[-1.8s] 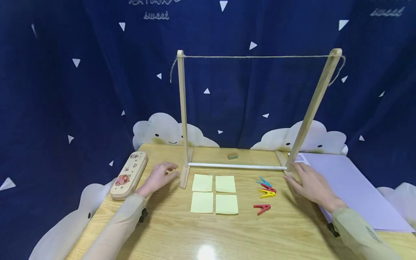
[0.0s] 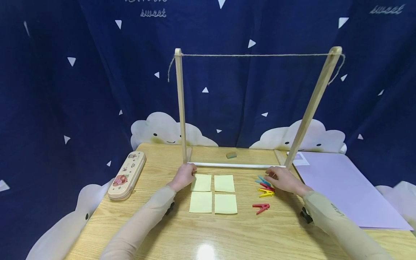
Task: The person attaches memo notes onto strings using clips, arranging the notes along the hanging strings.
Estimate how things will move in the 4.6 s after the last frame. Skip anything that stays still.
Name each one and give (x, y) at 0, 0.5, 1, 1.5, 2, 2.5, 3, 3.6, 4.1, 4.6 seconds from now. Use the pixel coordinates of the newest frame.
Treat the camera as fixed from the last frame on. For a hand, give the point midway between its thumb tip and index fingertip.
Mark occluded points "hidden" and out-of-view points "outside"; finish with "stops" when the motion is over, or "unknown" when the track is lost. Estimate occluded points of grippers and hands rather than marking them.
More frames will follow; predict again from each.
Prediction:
yellow memo note: (202, 183) (202, 182) (202, 181) (202, 180) (201, 179) (202, 174) (201, 159) (204, 125) (205, 101) (204, 85)
blue clothespin: (263, 181) (263, 181) (260, 178) (260, 177) (259, 177) (259, 175) (258, 170) (249, 133) (237, 95) (222, 53)
left hand: (193, 176) (196, 176) (196, 176) (195, 175) (196, 172) (198, 165) (198, 148) (199, 113) (196, 89) (195, 74)
right hand: (266, 176) (265, 176) (260, 179) (259, 180) (259, 179) (259, 175) (257, 165) (249, 130) (239, 90) (226, 48)

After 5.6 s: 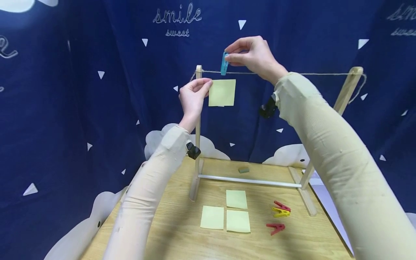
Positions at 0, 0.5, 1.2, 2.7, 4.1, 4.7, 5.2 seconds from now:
blue clothespin: (225, 64) (224, 68) (222, 70) stops
left hand: (213, 80) (212, 80) (212, 81) (213, 78) (210, 86) (206, 107) (213, 148)
right hand: (228, 55) (227, 61) (225, 63) (226, 65) (238, 67) (259, 112) (274, 163)

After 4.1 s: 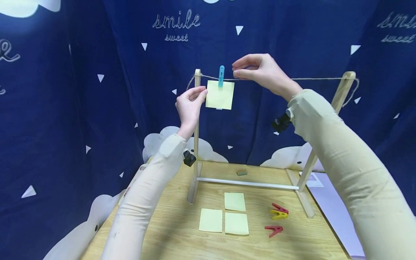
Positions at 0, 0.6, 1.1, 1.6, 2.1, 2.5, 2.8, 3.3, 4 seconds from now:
left hand: (208, 89) (204, 110) (211, 151) (221, 178) (226, 187) (228, 192) (228, 195) stops
right hand: (236, 71) (256, 115) (271, 164) (275, 190) (279, 198) (279, 201) (280, 201) (279, 202) (275, 204)

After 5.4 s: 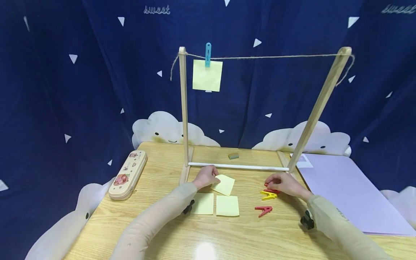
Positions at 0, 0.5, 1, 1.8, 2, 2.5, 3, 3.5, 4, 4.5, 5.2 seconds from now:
yellow memo note: (224, 185) (222, 182) (222, 181) (223, 181) (224, 179) (233, 166) (242, 133) (247, 94) (243, 81) stops
red clothespin: (270, 189) (270, 189) (272, 187) (270, 183) (272, 183) (273, 172) (275, 141) (279, 95) (267, 53) (249, 44) (246, 51)
left hand: (220, 179) (218, 178) (218, 172) (219, 171) (221, 169) (229, 155) (236, 122) (238, 82) (234, 69) stops
right hand: (268, 185) (267, 187) (269, 184) (266, 185) (268, 181) (270, 167) (276, 137) (282, 90) (271, 47) (254, 36) (250, 44)

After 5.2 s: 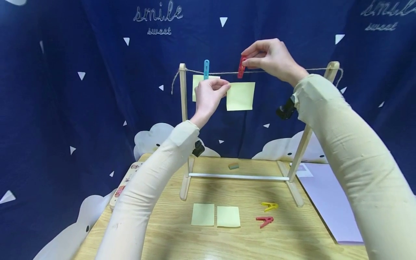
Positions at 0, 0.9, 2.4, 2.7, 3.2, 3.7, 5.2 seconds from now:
left hand: (231, 84) (230, 80) (226, 82) (225, 83) (224, 96) (214, 129) (197, 203)
right hand: (245, 60) (243, 63) (241, 65) (245, 64) (259, 78) (266, 127) (269, 198)

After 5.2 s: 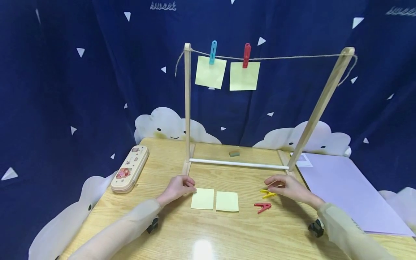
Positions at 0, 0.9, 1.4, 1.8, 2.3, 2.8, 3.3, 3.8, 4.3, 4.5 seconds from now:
yellow memo note: (203, 199) (203, 199) (203, 199) (203, 199) (203, 199) (202, 201) (200, 199) (196, 195) (196, 192) (197, 186)
left hand: (197, 188) (198, 192) (197, 190) (200, 189) (213, 189) (214, 192) (207, 186) (200, 182) (197, 179) (195, 176)
right hand: (268, 186) (269, 187) (269, 188) (269, 188) (269, 188) (269, 188) (268, 191) (264, 194) (264, 190) (266, 185)

